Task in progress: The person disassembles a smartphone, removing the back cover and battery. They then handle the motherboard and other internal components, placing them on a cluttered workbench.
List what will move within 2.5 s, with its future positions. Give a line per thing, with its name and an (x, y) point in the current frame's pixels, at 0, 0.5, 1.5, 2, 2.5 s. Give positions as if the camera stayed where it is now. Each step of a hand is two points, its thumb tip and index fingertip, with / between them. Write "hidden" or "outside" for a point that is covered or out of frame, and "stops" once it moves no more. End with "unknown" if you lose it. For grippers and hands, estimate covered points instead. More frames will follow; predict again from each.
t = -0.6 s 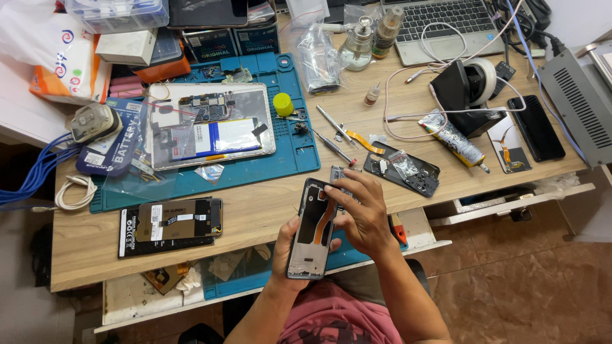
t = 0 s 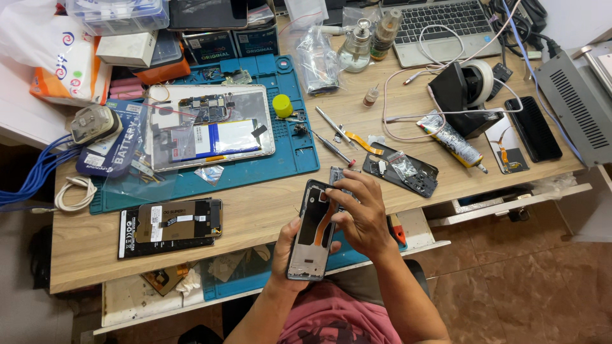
partly disassembled smartphone: (312, 230) (311, 231) (311, 232) (326, 218) (324, 217)
left hand: (297, 219)/(323, 204) (299, 218)/(322, 206) (295, 218)/(323, 205) (335, 236)/(322, 205) (332, 234)/(321, 206)
right hand: (336, 216)/(327, 194) (341, 217)/(328, 191) (338, 213)/(330, 194) (363, 200)/(347, 185) (346, 197)/(342, 187)

